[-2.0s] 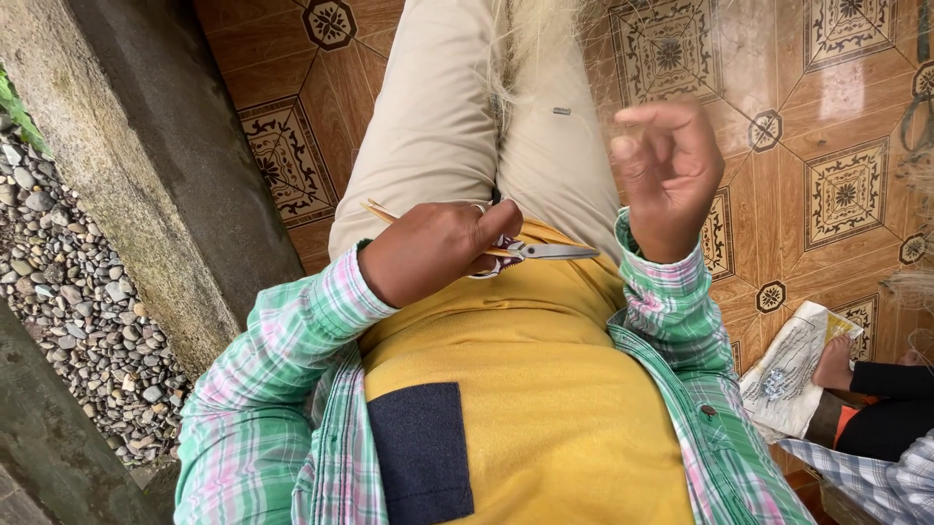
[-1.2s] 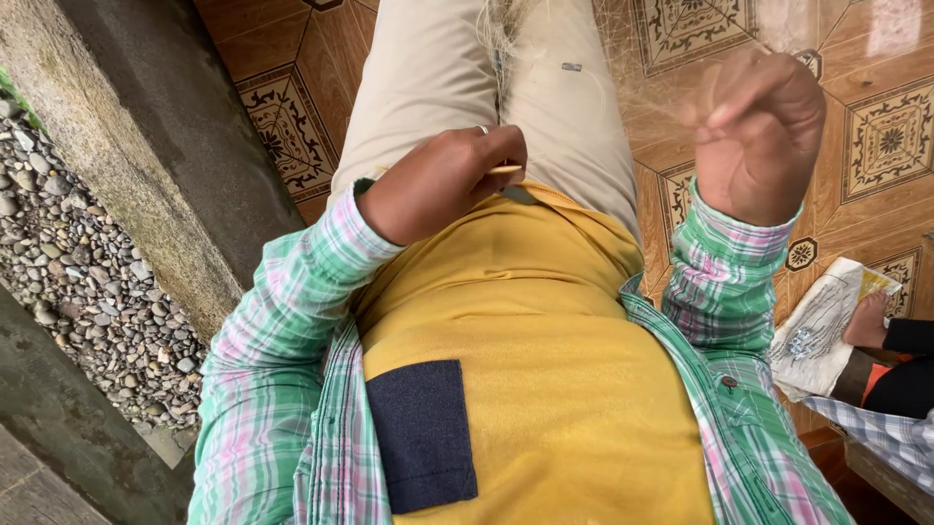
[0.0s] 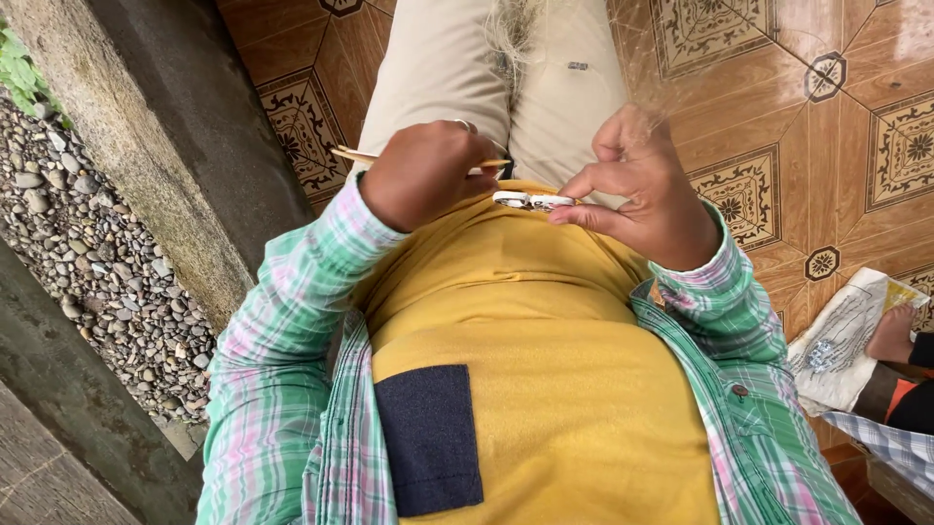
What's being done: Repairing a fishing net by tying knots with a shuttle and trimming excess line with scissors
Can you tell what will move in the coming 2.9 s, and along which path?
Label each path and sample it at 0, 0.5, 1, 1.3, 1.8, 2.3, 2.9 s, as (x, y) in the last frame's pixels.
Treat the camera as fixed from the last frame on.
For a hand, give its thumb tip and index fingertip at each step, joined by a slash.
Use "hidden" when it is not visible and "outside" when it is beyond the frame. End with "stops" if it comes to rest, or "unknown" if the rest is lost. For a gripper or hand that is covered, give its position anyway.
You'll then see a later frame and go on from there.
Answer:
small metal scissors: (552, 201) (508, 198) (470, 221) stops
yellow netting shuttle: (420, 160) (424, 130) (419, 145) (399, 161) (465, 141) (533, 195) (562, 197)
pale fine-mesh fishing net: (555, 36) (555, 30) (563, 22) (590, 11) (600, 21) (586, 33) (581, 42)
left hand: (493, 183)/(482, 173) (497, 144)/(479, 135) (496, 167)/(491, 144) (498, 170)/(459, 166) (539, 108)/(561, 108) (562, 202)/(642, 128) (628, 188)/(674, 134)
right hand: (553, 218)/(560, 199) (502, 219)/(521, 207) (634, 168)/(637, 152) (734, 93)/(753, 90) (699, 95)/(693, 124) (706, 108)/(670, 86) (686, 110)/(657, 82)

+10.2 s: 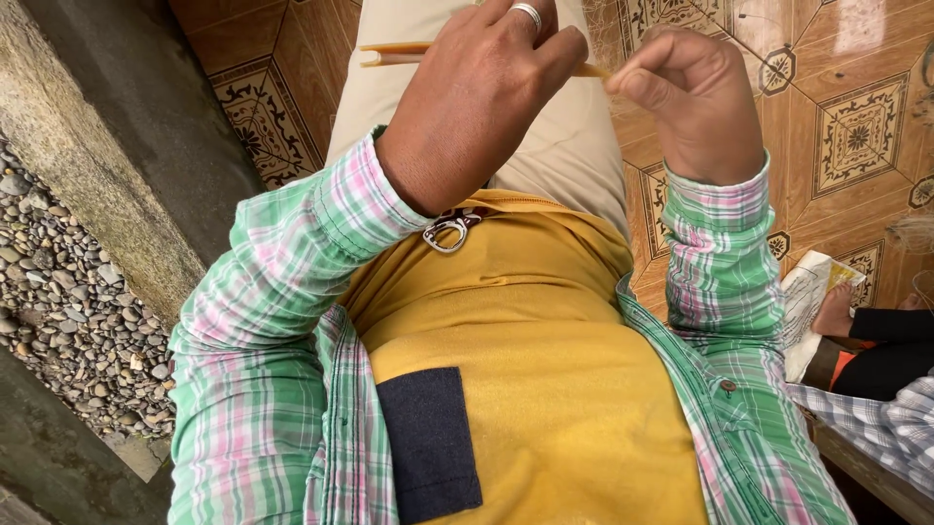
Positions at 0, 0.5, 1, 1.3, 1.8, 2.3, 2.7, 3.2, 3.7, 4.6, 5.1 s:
yellow netting shuttle: (485, 60) (507, 75) (520, 66) (517, 66) (517, 67) (523, 60) (531, 57) (521, 65) (480, 46) (490, 55) (525, 65)
pale fine-mesh fishing net: (613, 36) (576, 13) (608, 32) (604, 39) (606, 43) (610, 41) (611, 40) (620, 33) (609, 28) (609, 21) outside
left hand: (553, 63)/(542, 65) (600, 98)/(573, 71) (593, 91)/(577, 87) (591, 91)/(573, 89) (591, 86)/(577, 87) (584, 80)/(581, 82) (606, 84)/(587, 80) (583, 66)/(605, 46) (566, 57)/(554, 55) (568, 62)/(557, 62) (585, 69)/(616, 53)
right hand: (615, 76)/(619, 80) (620, 79)/(617, 86) (594, 87)/(602, 94) (595, 90)/(597, 94) (596, 93)/(603, 92) (590, 90)/(602, 89) (592, 81)/(608, 80) (596, 90)/(613, 84) (603, 92)/(608, 86) (592, 97)/(605, 88) (590, 95)/(603, 89)

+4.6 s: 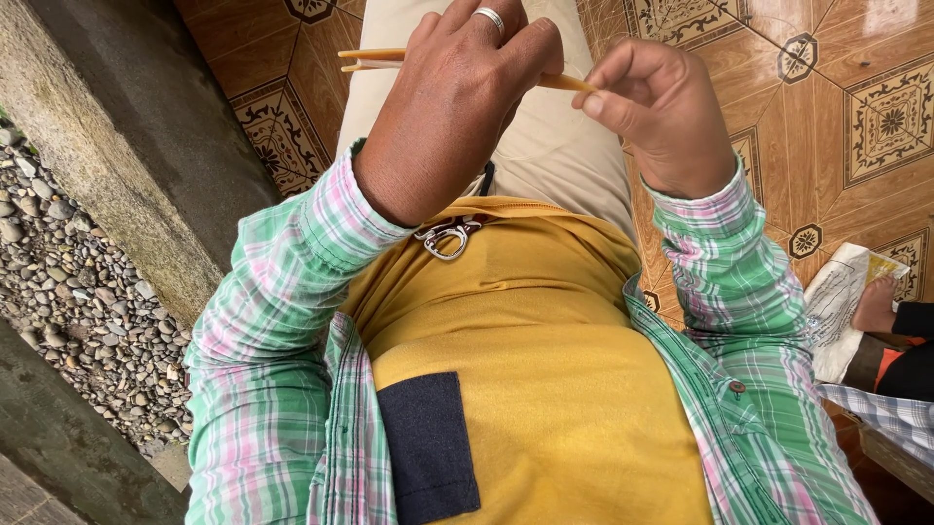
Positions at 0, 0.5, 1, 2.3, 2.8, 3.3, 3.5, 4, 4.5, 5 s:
yellow netting shuttle: (470, 69) (504, 76) (553, 82) (482, 140) (441, 99) (468, 180) (472, 204) (477, 215) (478, 150) (490, 143)
pale fine-mesh fishing net: (591, 26) outside outside (530, 16) (528, 14) (529, 22) (531, 24) (529, 23) (536, 23) (537, 17)
left hand: (547, 71)/(535, 71) (565, 76)/(590, 60) (618, 93)/(621, 99) (459, 131)/(543, 98) (519, 92)/(529, 74) (550, 176)/(529, 168) (548, 206)/(528, 196) (541, 213)/(538, 204) (524, 137)/(522, 131) (528, 136)/(524, 132)
right hand: (580, 101)/(592, 92) (576, 100)/(589, 94) (581, 97)/(604, 101) (587, 103)/(597, 99) (591, 102)/(596, 98) (600, 87)/(602, 88) (606, 84)/(609, 83) (602, 90)/(602, 86) (584, 94)/(586, 100) (579, 99)/(587, 101)

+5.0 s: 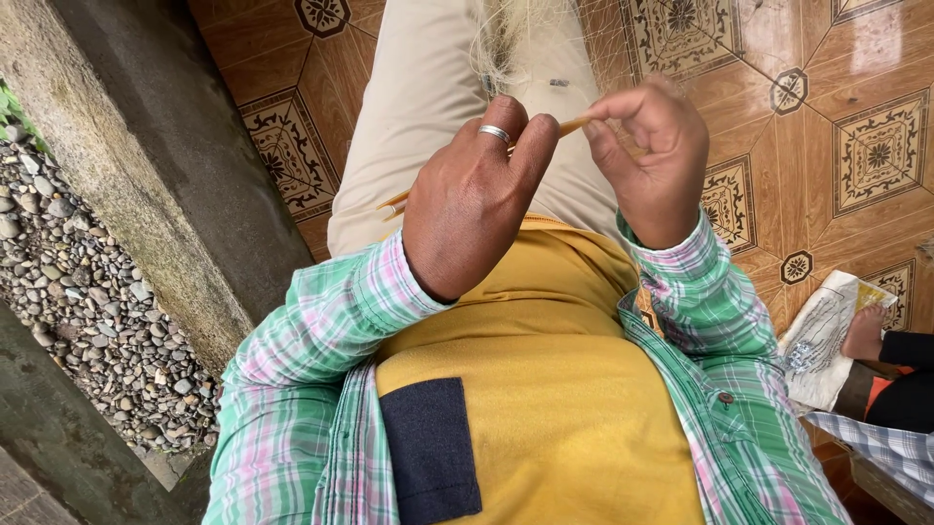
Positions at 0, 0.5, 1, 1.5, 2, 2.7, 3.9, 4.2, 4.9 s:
yellow netting shuttle: (499, 155) (523, 140) (537, 113) (542, 108) (486, 221) (476, 164) (463, 157) (464, 158) (483, 151)
pale fine-mesh fishing net: (547, 41) (550, 26) outside outside (552, 13) (542, 47) stops
left hand: (536, 150)/(532, 145) (570, 134)/(554, 131) (577, 114)/(597, 79) (601, 98)/(605, 84) (497, 201)/(536, 195) (551, 157)/(530, 152) (532, 137)/(526, 138) (533, 139)/(526, 143) (549, 135)/(545, 139)
right hand: (584, 117)/(592, 120) (589, 107)/(594, 111) (579, 111)/(581, 103) (580, 106)/(580, 101) (582, 100)/(582, 103) (579, 111)/(581, 119) (573, 129)/(576, 134) (572, 134)/(575, 137) (576, 139)/(578, 140)

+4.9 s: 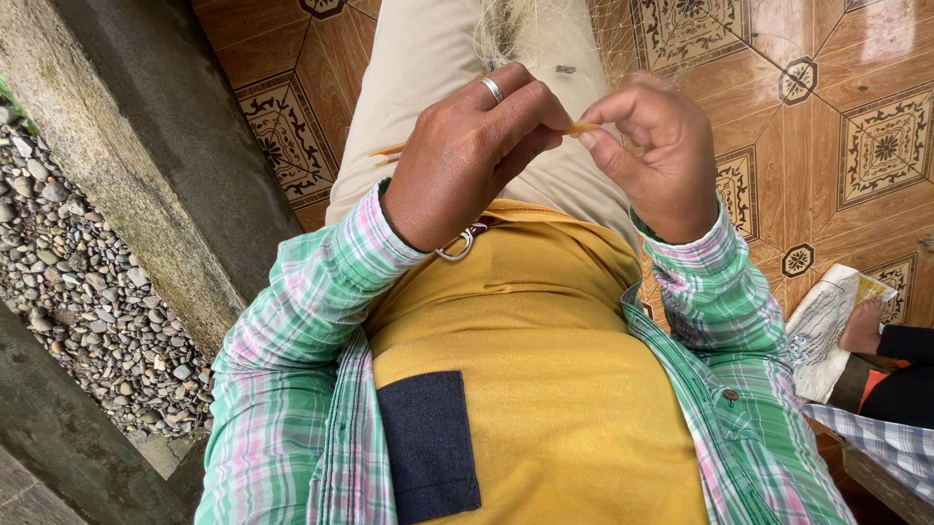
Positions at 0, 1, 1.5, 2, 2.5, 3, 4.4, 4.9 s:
yellow netting shuttle: (489, 139) (628, 283) (490, 163) (481, 176) (477, 178) (470, 181) (508, 136) (516, 141)
pale fine-mesh fishing net: (552, 32) (567, 5) outside outside outside outside (553, 8) (553, 21)
left hand: (559, 122)/(554, 127) (635, 353)/(640, 355) (572, 163)/(568, 108) (550, 161)/(528, 160) (535, 172)/(540, 162) (527, 175)/(526, 181) (554, 127)/(568, 107) (560, 127)/(572, 118)
right hand: (586, 127)/(587, 128) (593, 91)/(595, 96) (592, 94)/(592, 97) (584, 114)/(584, 114) (567, 125)/(567, 119) (573, 121)/(573, 116) (579, 119)/(576, 117) (594, 125)/(577, 127)

